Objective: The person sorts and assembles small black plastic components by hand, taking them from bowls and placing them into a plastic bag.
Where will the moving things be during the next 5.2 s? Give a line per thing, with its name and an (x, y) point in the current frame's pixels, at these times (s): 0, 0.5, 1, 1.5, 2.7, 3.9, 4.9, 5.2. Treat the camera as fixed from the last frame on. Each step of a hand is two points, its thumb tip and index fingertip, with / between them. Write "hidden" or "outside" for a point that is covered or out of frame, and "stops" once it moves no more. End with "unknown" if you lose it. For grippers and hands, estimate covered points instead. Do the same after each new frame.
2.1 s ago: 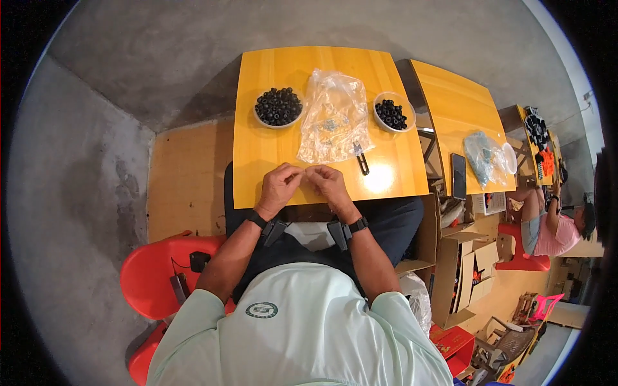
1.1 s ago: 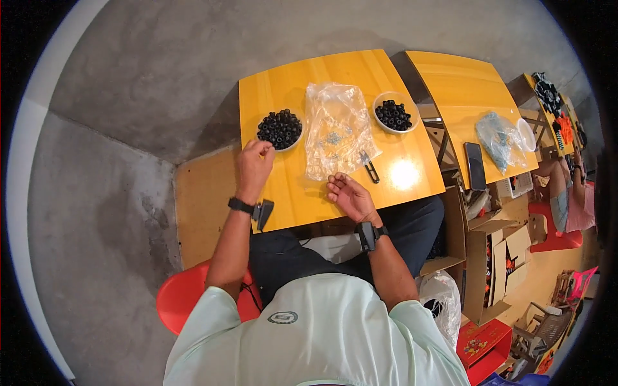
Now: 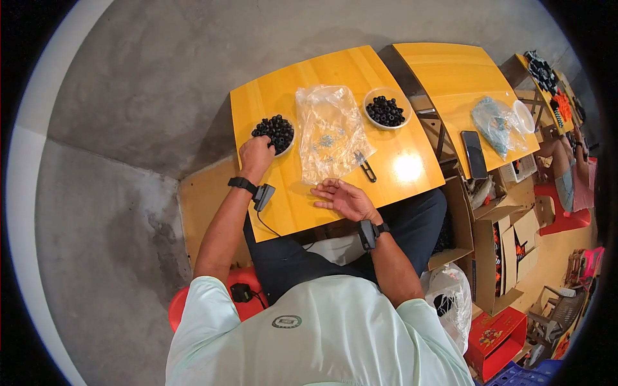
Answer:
black plastic cap: hidden hidden hidden (315, 178) (329, 188) (339, 181) hidden hidden
left hand: (271, 149)/(267, 142) (280, 143)/(276, 138) (278, 144)/(273, 139) (313, 182)/(313, 177) (326, 192)/(334, 179) (304, 196)/(302, 193) (333, 187)/(335, 185) (333, 185)/(336, 186)

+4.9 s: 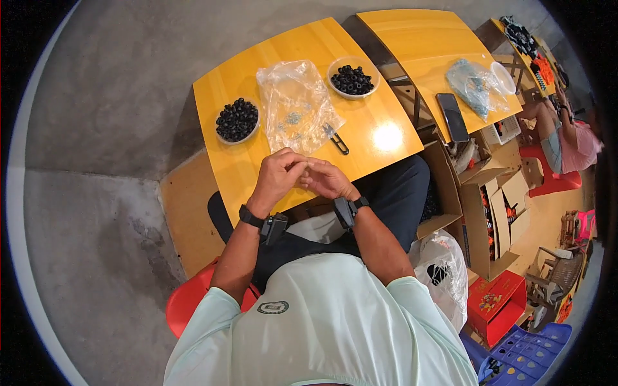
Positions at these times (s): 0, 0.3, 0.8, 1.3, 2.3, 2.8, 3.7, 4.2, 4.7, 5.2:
left hand: (304, 164)/(306, 162) (304, 163)/(308, 163) (304, 161)/(305, 161) (308, 167)/(309, 160) (305, 162)/(306, 156) (281, 150)/(279, 150) (244, 122)/(243, 113) (265, 150)/(262, 144) (264, 154)/(259, 149) (217, 128)/(213, 124)

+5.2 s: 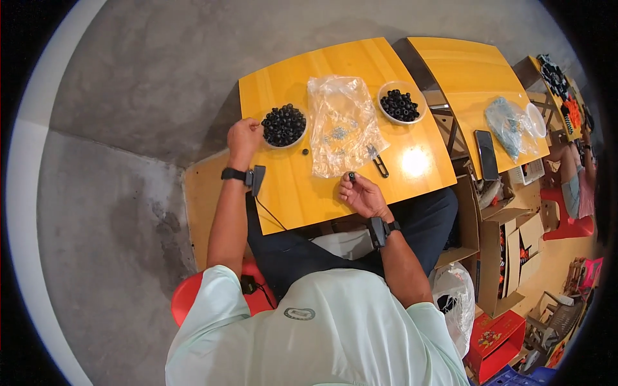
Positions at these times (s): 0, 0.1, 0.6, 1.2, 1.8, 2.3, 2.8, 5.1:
left hand: (263, 128)/(259, 123) (258, 128)/(255, 121) (267, 136)/(264, 127) (268, 133)/(265, 129) (284, 145)/(283, 143) (300, 170)/(299, 168) (308, 173)/(311, 168) (344, 177)/(348, 173)

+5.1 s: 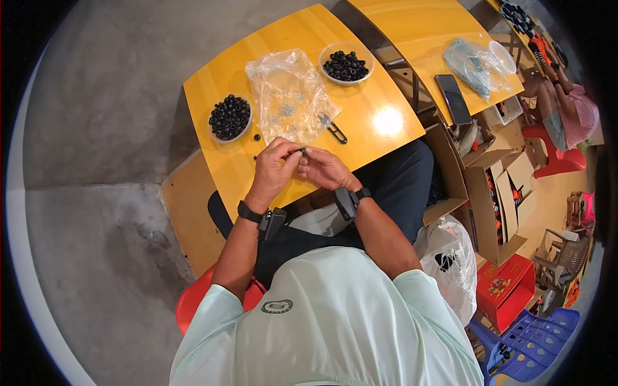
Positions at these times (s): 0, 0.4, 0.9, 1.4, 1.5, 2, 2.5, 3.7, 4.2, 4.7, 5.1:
black plastic cap: (303, 151) (304, 151) (302, 151) hidden hidden hidden hidden hidden (319, 174) (321, 168) (320, 181)
left hand: (298, 154)/(301, 148) (302, 154)/(304, 148) (304, 157)/(306, 147) (303, 157)/(304, 150) (303, 159)/(304, 151) (301, 167)/(302, 159) (306, 160)/(310, 157) (323, 169)/(328, 160) (335, 179)/(339, 166) (336, 168)/(336, 155) (335, 189)/(342, 179)
right hand: (309, 148)/(300, 153) (308, 147)/(300, 153) (308, 148)/(299, 152) (303, 152)/(296, 163) (303, 152)/(296, 164) (304, 158)/(298, 170) (308, 161)/(303, 171) (316, 170)/(306, 173) (316, 182)/(311, 179) (326, 164)/(320, 179) (319, 187)/(313, 189)

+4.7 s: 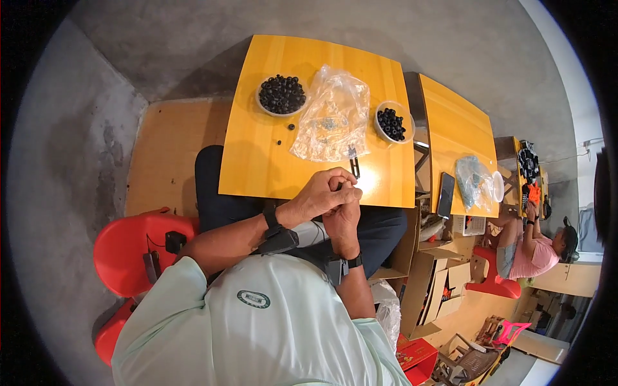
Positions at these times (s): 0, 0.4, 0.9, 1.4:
left hand: (355, 193)/(353, 184) (355, 209)/(359, 204) (354, 197)/(356, 197) (308, 183)/(303, 185)
right hand: (348, 186)/(334, 194) (334, 200)/(327, 199) (347, 192)/(332, 199) (359, 188)/(344, 194)

